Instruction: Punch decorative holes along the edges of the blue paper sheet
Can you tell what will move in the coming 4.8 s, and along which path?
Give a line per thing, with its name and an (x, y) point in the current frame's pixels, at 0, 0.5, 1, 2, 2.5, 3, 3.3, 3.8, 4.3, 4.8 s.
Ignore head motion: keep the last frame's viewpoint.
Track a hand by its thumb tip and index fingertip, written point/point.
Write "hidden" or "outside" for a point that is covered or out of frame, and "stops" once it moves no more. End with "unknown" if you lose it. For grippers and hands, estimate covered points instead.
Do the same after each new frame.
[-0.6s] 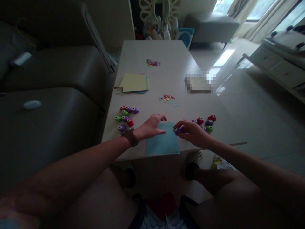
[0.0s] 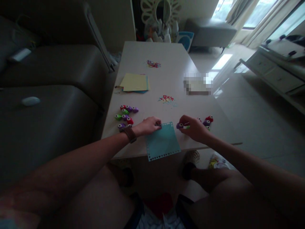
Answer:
blue paper sheet: (163, 141) (163, 143) (163, 143) (162, 145) (162, 146) (162, 144) (162, 144) (162, 146) (159, 146) (159, 147)
purple craft punch: (180, 126) (177, 126) (177, 127) (175, 132) (174, 132) (174, 132) (175, 131) (177, 129) (187, 128) (187, 130)
left hand: (161, 128)/(160, 129) (161, 130)/(160, 131) (161, 131)/(160, 131) (166, 143)/(170, 133) (167, 143)/(171, 131) (166, 143)/(174, 131) (165, 143)/(173, 132) (164, 143)/(171, 131) (161, 144)/(167, 135) (159, 143)/(166, 135)
right hand: (180, 128)/(180, 125) (177, 129)/(178, 126) (177, 129)/(178, 127) (175, 131)/(176, 132) (174, 131)/(174, 132) (172, 131)/(175, 131) (173, 131)/(175, 130) (177, 132)/(175, 128) (188, 131)/(185, 128) (181, 122)/(176, 116)

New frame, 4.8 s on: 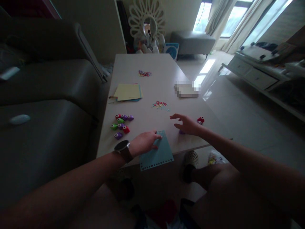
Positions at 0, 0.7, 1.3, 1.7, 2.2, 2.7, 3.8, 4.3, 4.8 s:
blue paper sheet: (157, 151) (154, 147) (154, 147) (154, 147) (154, 147) (155, 147) (155, 143) stops
red craft punch: (126, 130) (130, 128) (133, 126) (159, 130) (169, 126) (173, 125) (171, 129) (171, 129) (169, 134)
left hand: (156, 148)/(162, 139) (136, 129)/(142, 127) (134, 129)/(134, 128) (163, 135)/(161, 131) (157, 137)/(156, 128) (155, 137)/(155, 133) (157, 132)/(158, 127) stops
right hand: (175, 125)/(169, 119) (179, 130)/(176, 128) (176, 130)/(175, 130) (163, 138)/(159, 130) (170, 131)/(168, 127) (175, 130)/(170, 127) (170, 133)/(171, 130) (170, 134)/(171, 129) (169, 137)/(169, 135)

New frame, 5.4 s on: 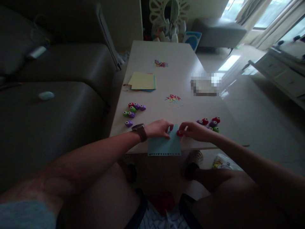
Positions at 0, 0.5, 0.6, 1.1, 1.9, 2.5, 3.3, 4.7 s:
red craft punch: (180, 133) (179, 132) (179, 132) (180, 132) (190, 135) (199, 133) (203, 136) (203, 136)
left hand: (170, 139)/(171, 133) (170, 139)/(174, 131) (170, 138)/(176, 129) (168, 138)/(177, 131) (168, 137)/(177, 128) (168, 138)/(173, 135) (166, 138)/(171, 134) (164, 138)/(170, 133)
right hand: (179, 133)/(180, 133) (178, 131)/(179, 132) (178, 131)/(178, 132) (175, 132)/(179, 131) (180, 131)/(179, 128) (193, 132)/(190, 131) (189, 124)/(185, 121) (189, 129)/(187, 126)

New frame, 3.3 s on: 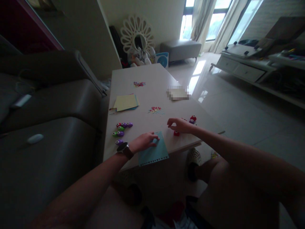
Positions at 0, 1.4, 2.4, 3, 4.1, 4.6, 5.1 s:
left hand: (156, 145)/(159, 141) (154, 146)/(158, 140) (154, 146)/(157, 140) (154, 146)/(157, 140) (140, 142)/(143, 138) (141, 144)/(145, 141) (129, 126)/(131, 124)

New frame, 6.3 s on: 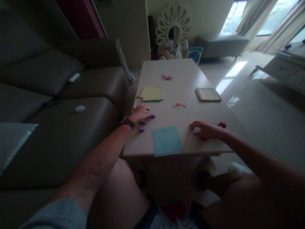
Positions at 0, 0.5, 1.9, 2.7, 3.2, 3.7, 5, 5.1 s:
purple craft punch: (152, 116) (161, 119) (184, 131) (184, 130) (183, 130) (183, 131) (180, 135) (179, 134)
left hand: (150, 115)/(149, 112) (162, 120)/(162, 117) (167, 130)/(167, 129) (170, 129)/(172, 125) (170, 129)/(172, 125) (170, 129)/(172, 125) (169, 143)/(176, 138) (169, 143)/(176, 137)
right hand: (195, 133)/(190, 131) (191, 130)/(188, 128) (185, 133)/(184, 131) (184, 133)/(184, 130) (184, 133)/(183, 131) (184, 134)/(183, 131) (179, 135)/(180, 135) (178, 134)/(179, 134)

